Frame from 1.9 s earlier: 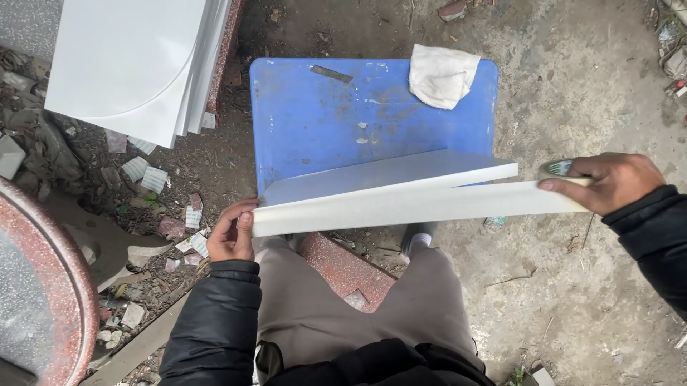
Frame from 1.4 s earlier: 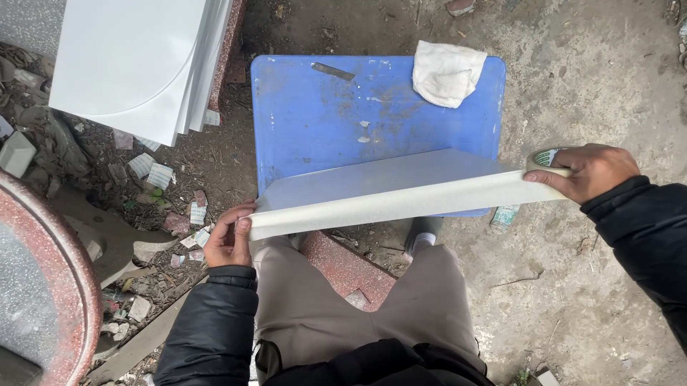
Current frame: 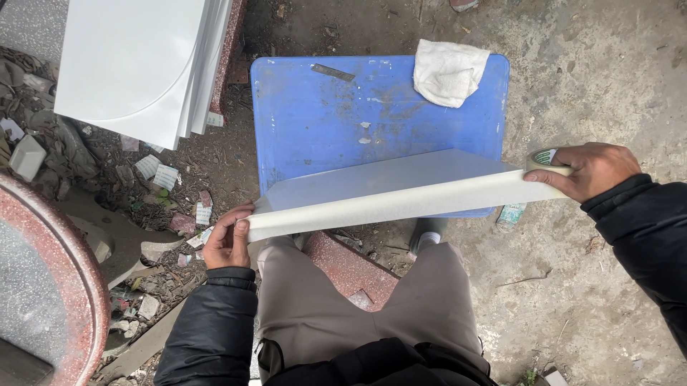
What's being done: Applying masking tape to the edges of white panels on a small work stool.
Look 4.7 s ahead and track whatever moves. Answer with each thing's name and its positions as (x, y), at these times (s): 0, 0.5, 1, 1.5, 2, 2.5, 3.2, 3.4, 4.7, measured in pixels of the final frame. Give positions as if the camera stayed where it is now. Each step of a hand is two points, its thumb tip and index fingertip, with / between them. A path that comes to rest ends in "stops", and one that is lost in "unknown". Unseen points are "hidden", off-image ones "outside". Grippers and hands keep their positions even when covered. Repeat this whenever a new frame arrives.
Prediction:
roll of cream masking tape: (556, 167) (558, 171) (576, 193) (571, 188) (570, 180) (570, 180) (567, 182) (567, 181) (562, 180)
left hand: (244, 221)/(250, 214) (245, 223)/(252, 216) (252, 226)/(245, 224) (250, 222)/(248, 218) (248, 222)/(242, 210) (239, 218)/(247, 212) (243, 214)/(250, 214) (247, 216)/(251, 215) (256, 213)/(256, 213)
right hand: (530, 177)/(561, 173) (535, 183)/(546, 156) (553, 198)/(581, 192) (549, 190)/(572, 180) (545, 184)/(577, 178) (546, 183)/(586, 187) (543, 186)/(583, 189) (543, 185)/(582, 186) (539, 183)/(573, 178)

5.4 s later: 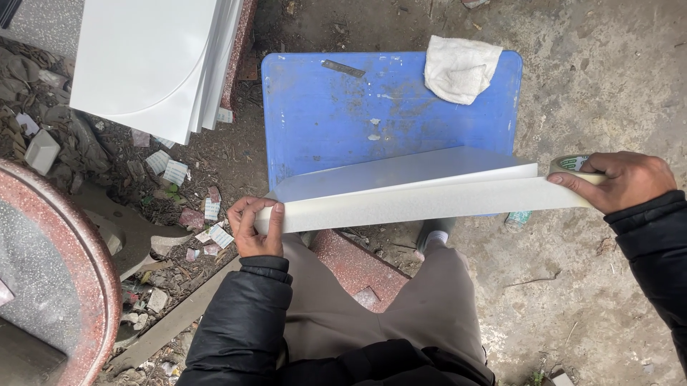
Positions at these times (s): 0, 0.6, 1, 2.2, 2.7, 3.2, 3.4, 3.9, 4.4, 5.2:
roll of cream masking tape: (579, 174) (578, 170) (579, 168) (589, 166) (576, 160) (577, 161) (579, 160) (575, 161) (576, 161) (572, 155)
left hand: (279, 207)/(276, 206) (283, 205)/(281, 204) (287, 206)/(284, 204) (289, 206)/(284, 203) (288, 202)/(287, 201) (293, 200)/(291, 198) (292, 200)/(291, 200) (297, 200)/(298, 198) (312, 198)/(311, 194) (327, 194)/(324, 194)
right hand: (554, 178)/(586, 171) (554, 177)/(586, 167) (554, 175)/(590, 168) (558, 168)/(600, 174) (549, 167)/(585, 160) (549, 166)/(589, 164) (551, 165)/(590, 162) (548, 168)/(588, 165) (549, 168)/(586, 161) (547, 163)/(581, 152)

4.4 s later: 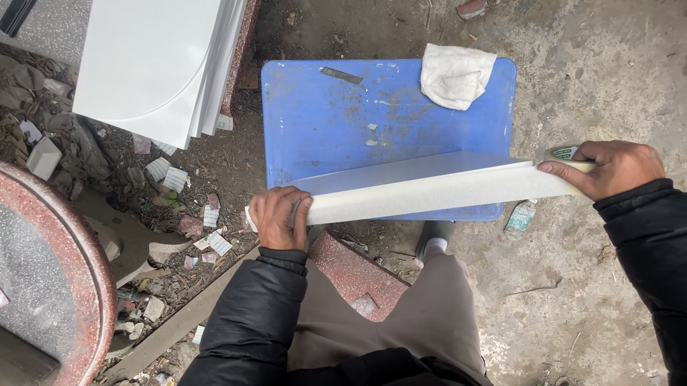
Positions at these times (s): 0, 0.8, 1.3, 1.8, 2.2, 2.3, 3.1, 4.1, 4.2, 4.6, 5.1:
white cabinet door panel: (392, 176) (392, 175) (392, 173) (393, 171) (391, 168) (392, 168) (396, 168) (394, 170) (395, 171) (372, 178) (391, 175)
roll of cream masking tape: (571, 163) (567, 157) (566, 158) (566, 155) (564, 154) (564, 154) (561, 155) (560, 155) (559, 154) (543, 155) (526, 152)
left hand: (308, 199)/(307, 195) (323, 194)/(321, 195) (345, 191)/(342, 188) (343, 184)/(340, 186) (363, 183)/(356, 182) (365, 182)/(358, 180) (386, 178)/(381, 176) (386, 180)/(379, 178) (386, 179)/(380, 177) (441, 176)/(431, 168) (500, 183)/(495, 145)
right hand: (544, 170)/(580, 163) (542, 165)/(576, 154) (540, 167)/(575, 160) (539, 162)/(578, 161) (537, 163)/(574, 159) (538, 162)/(576, 160) (536, 162)/(572, 163) (533, 162)/(569, 160) (534, 160)/(563, 156) (529, 157)/(546, 158) (513, 143)/(526, 150)

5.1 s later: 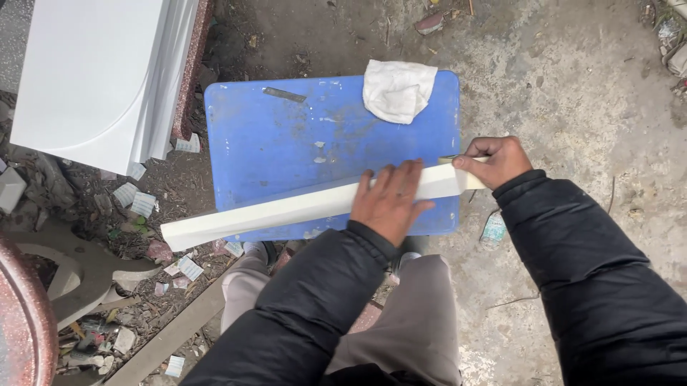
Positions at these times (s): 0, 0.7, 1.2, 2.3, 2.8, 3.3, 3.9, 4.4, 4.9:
white cabinet door panel: (320, 197) (321, 199) (321, 197) (360, 212) (328, 202) (314, 191) (309, 215) (283, 220) (320, 214)
roll of cream masking tape: (466, 166) (470, 170) (463, 173) (410, 339) (218, 327) (236, 249) (206, 278) (293, 266) (521, 235)
left hand: (432, 201)/(420, 162) (206, 249)/(177, 211) (358, 241)/(339, 186) (335, 295)/(291, 260) (264, 245)/(240, 222) (182, 216)/(223, 191) (193, 227)/(230, 214) (187, 236)/(228, 231) (201, 229)/(246, 214)
right hand: (451, 158)/(467, 164) (458, 161)/(470, 167) (452, 166)/(466, 169) outside/(417, 354) (199, 369)/(217, 308) (215, 293)/(247, 227) (160, 277)/(244, 273) (253, 248)/(319, 260) (481, 241)/(535, 232)

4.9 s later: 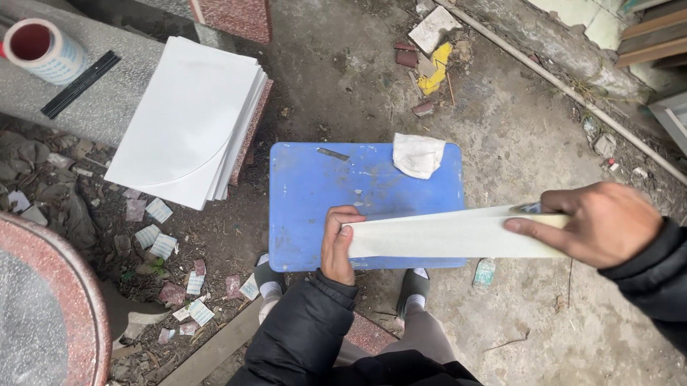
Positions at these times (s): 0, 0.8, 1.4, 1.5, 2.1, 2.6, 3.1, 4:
white cabinet door panel: (421, 219) (429, 211) (424, 210) (425, 209) (427, 207) (426, 204) (426, 207) (422, 214)
roll of cream masking tape: (539, 227) (548, 207) (540, 208) (538, 208) (534, 205) (527, 203) (523, 205) (514, 207)
left hand: (345, 227)/(362, 223) (343, 225)/(354, 222) (343, 227)/(353, 224) (342, 227)/(353, 223) (345, 224)/(358, 216) (361, 219)/(358, 214) (340, 210)/(350, 212) (343, 219)/(350, 215)
right hand: (520, 230)/(545, 228) (532, 217)/(554, 214) (526, 212)/(548, 213) (524, 212)/(546, 214) (522, 208)/(546, 211) (516, 205)/(536, 209) (515, 206)/(533, 212) (506, 204)/(518, 212)

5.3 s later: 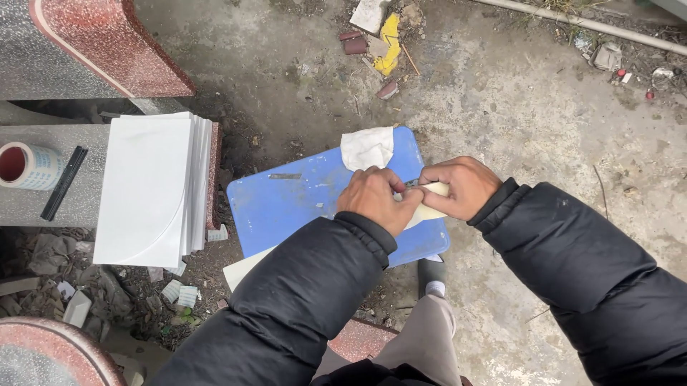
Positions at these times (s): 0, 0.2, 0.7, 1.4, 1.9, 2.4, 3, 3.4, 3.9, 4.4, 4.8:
white cabinet door panel: (327, 227) (329, 227) (317, 224) (323, 233) (308, 253) (303, 280) (331, 255) (329, 260) (324, 269) (320, 277) (326, 254)
roll of cream masking tape: (429, 196) (428, 197) (493, 204) (413, 229) stops
left hand: (413, 192)/(400, 196) (410, 191)/(401, 196) (400, 183)/(393, 186) (408, 184)/(393, 160) (210, 246)/(233, 224) (211, 307)/(201, 251) (232, 255)/(236, 242) (234, 257)/(233, 247) (244, 261)/(241, 250) (257, 305)/(253, 278) (257, 258)/(224, 244)
right hand: (418, 192)/(430, 194) (416, 192)/(431, 195) (497, 192)/(500, 194) (419, 211)/(424, 193) (403, 240)/(399, 174) (411, 255)/(398, 188) (425, 157)/(408, 151) (415, 173)/(403, 164) (409, 203)/(403, 190) (406, 208)/(408, 204) (403, 177)/(412, 150)

